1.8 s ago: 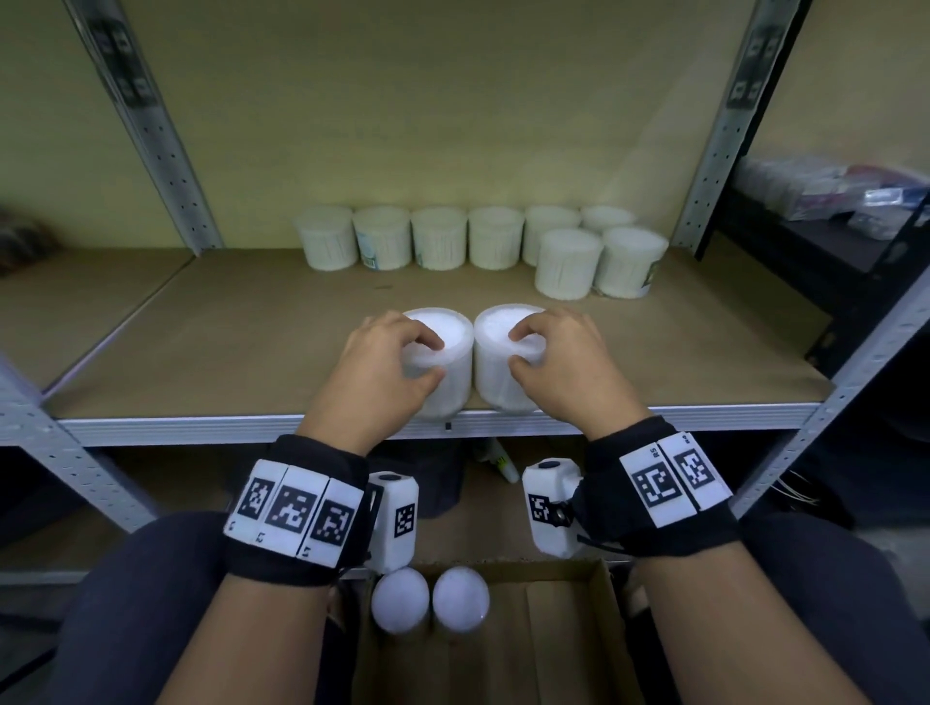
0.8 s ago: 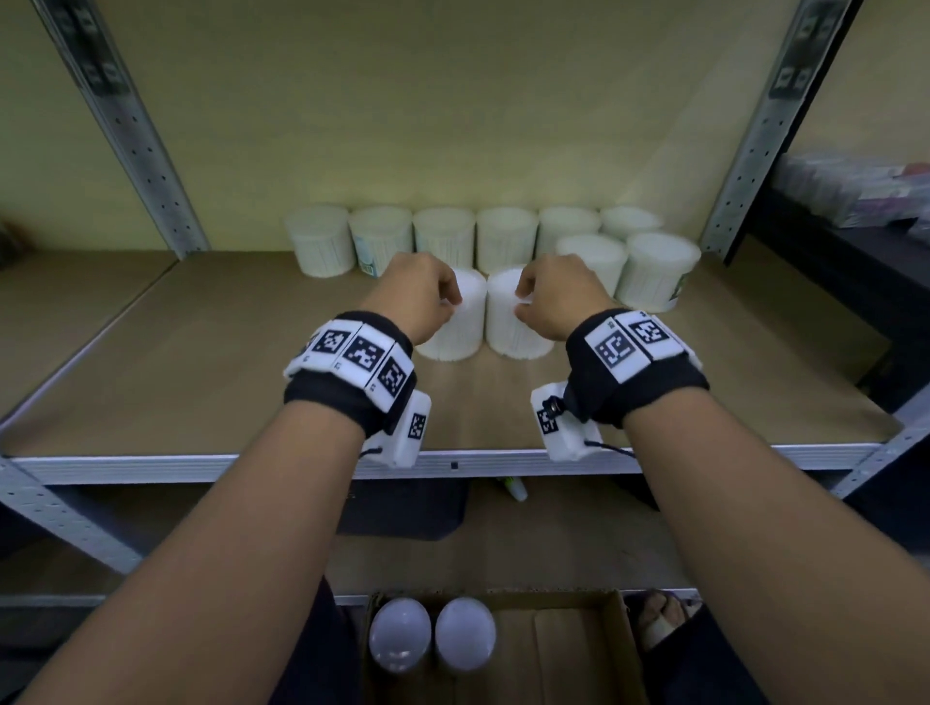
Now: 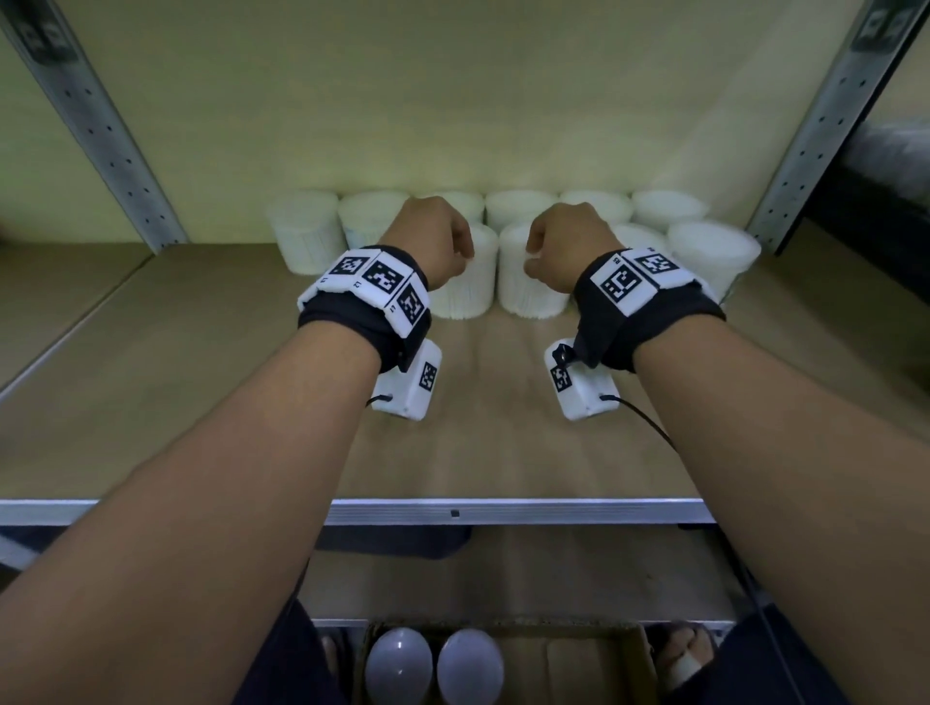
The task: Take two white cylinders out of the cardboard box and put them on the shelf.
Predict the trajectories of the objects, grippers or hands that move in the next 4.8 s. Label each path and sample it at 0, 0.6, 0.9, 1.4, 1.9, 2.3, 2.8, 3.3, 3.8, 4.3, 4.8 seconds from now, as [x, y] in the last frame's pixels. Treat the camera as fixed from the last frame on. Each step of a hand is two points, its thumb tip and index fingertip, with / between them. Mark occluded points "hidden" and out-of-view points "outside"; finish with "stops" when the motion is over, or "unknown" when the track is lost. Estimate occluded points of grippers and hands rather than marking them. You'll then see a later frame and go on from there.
white cylinder tub: [398, 667] [398, 667] [398, 667] [398, 667] [398, 667] [410, 670] [412, 664] [415, 666] [413, 661] [429, 613] [399, 586]
white cylinder tub: [471, 667] [471, 667] [471, 667] [471, 667] [471, 667] [468, 669] [466, 666] [471, 674] [468, 663] [501, 608] [532, 575]
left hand: [459, 254]/[470, 251] [463, 345]/[448, 292] [450, 479]/[439, 439] [424, 645]/[415, 606] [421, 659]/[416, 614] [428, 679]/[418, 620] [428, 701]/[420, 629] outside/[418, 626] outside/[415, 613] [436, 673]/[444, 558] [416, 652]/[437, 489]
right hand: [536, 258]/[538, 248] [535, 340]/[541, 302] [520, 454]/[522, 408] [499, 608]/[502, 580] [465, 640]/[473, 617] [466, 668]/[467, 621] outside/[457, 641] outside/[459, 652] outside/[453, 627] [498, 676]/[476, 565] [515, 673]/[482, 496]

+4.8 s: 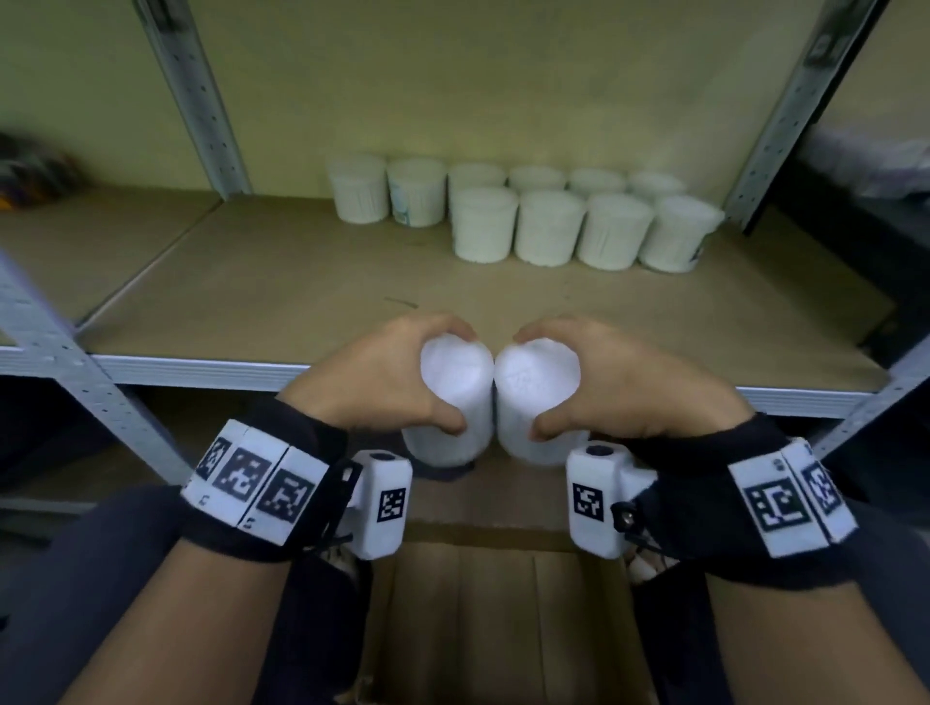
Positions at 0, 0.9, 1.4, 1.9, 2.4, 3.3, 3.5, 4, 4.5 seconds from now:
white cylinder tub: [450, 398] [434, 319] [427, 317] [373, 278] [363, 236] [362, 212] stops
white cylinder tub: [539, 400] [514, 322] [505, 318] [444, 278] [420, 235] [415, 221] stops
left hand: [466, 421]/[481, 331] [456, 337]/[449, 292] [440, 313]/[434, 293] [380, 274]/[377, 253] [361, 231]/[364, 223] [361, 208]/[361, 199] [357, 209]/[361, 196] [402, 189]/[395, 169] [603, 186]/[593, 164]
right hand: [529, 431]/[511, 337] [496, 336]/[509, 291] [508, 312]/[507, 303] [444, 265]/[445, 258] [426, 217]/[423, 220] [425, 197]/[420, 201] [425, 195]/[420, 201] [449, 179]/[453, 177] [658, 181]/[662, 184]

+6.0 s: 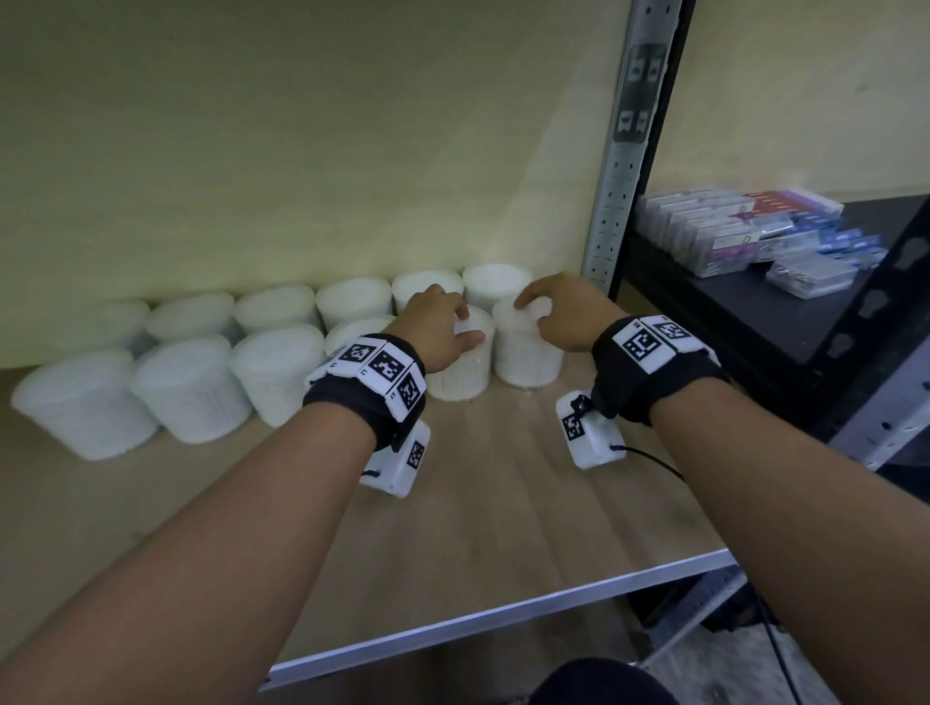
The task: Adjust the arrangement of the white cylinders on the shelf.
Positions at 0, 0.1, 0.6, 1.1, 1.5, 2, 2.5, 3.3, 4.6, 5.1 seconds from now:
right hand: [548, 318]/[520, 310] [532, 304]/[531, 299] [527, 320]/[528, 303] [504, 320]/[536, 301] [544, 320]/[514, 313] [503, 322]/[538, 305] [513, 310]/[540, 289] [518, 309]/[540, 290] [516, 324]/[531, 295] [518, 331]/[525, 301]

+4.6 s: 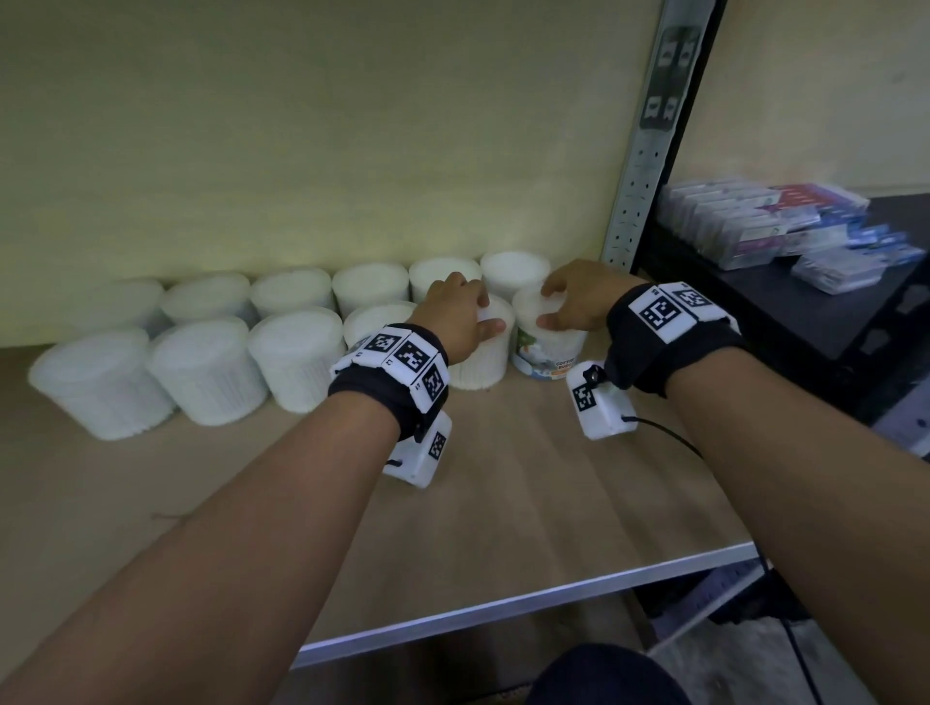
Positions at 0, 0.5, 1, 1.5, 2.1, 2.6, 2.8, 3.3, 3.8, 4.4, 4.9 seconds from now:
white cylinder tub: [480, 346] [478, 347] [475, 346] [479, 346] [478, 346] [478, 345] [477, 345] [475, 346] [485, 378] [524, 465] [543, 498]
white cylinder tub: [548, 334] [548, 335] [548, 335] [547, 335] [548, 335] [547, 335] [546, 335] [547, 337] [563, 367] [621, 447] [645, 474]
left hand: [501, 320]/[481, 301] [502, 322]/[486, 303] [477, 329]/[499, 306] [501, 318]/[468, 299] [495, 312]/[475, 295] [491, 323]/[479, 302] [481, 322]/[487, 293] [483, 328]/[488, 298] [496, 363]/[502, 328] [550, 462]/[552, 413] [574, 496]/[575, 441]
right hand: [538, 314]/[552, 284] [540, 321]/[545, 291] [540, 318]/[549, 289] [540, 319]/[549, 290] [539, 319]/[549, 290] [541, 317]/[550, 288] [541, 319]/[550, 290] [540, 320]/[552, 291] [558, 354]/[569, 317] [620, 441]/[627, 387] [649, 480]/[652, 418]

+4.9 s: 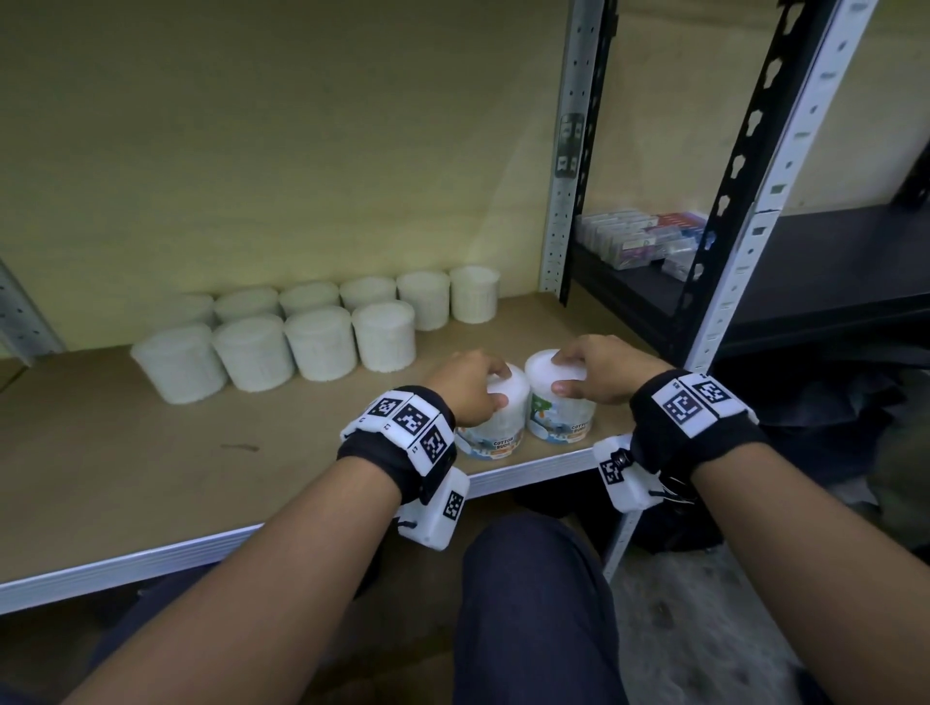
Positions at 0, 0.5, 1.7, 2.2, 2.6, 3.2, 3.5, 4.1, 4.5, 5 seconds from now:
white cylinder tub: [385, 336] [385, 336] [323, 343] stops
white cylinder tub: [561, 398] [573, 373] stops
left hand: [505, 393]/[507, 367] [463, 358]/[460, 328] [330, 324]/[320, 311] stops
right hand: [552, 385]/[559, 356] [524, 358]/[538, 323] [371, 320]/[393, 308] [385, 315]/[387, 306] [371, 308]/[388, 296] [388, 311]/[379, 299] [367, 319]/[386, 299] [381, 309]/[373, 299] [363, 318]/[387, 299] [368, 315]/[387, 299]

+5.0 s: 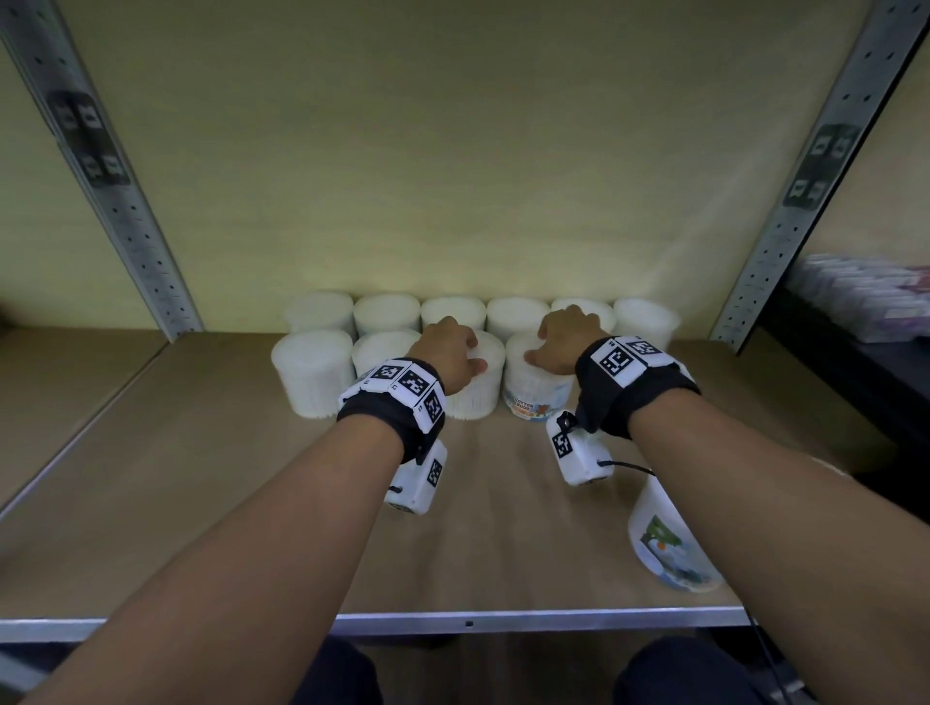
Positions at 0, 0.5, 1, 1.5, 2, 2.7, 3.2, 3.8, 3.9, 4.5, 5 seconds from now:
white cylinder tub: [474, 379] [473, 380] [473, 379] [470, 380] [471, 380] [473, 379] [472, 379] [471, 379] [471, 380] [472, 422] [480, 507]
left hand: [485, 361]/[470, 339] [483, 361]/[470, 340] [481, 362]/[471, 340] [464, 354]/[483, 334] [481, 357]/[474, 339] [492, 350]/[467, 335] [475, 356]/[482, 339] [482, 362]/[481, 337] [483, 362]/[481, 337] [485, 405]/[485, 373] [503, 487]/[502, 446]
right hand: [527, 353]/[546, 333] [541, 362]/[532, 339] [548, 360]/[524, 339] [545, 358]/[524, 339] [546, 360]/[524, 338] [547, 358]/[525, 335] [547, 358]/[525, 334] [546, 359]/[527, 327] [546, 360]/[526, 331] [554, 395]/[544, 377] [577, 485]/[564, 437]

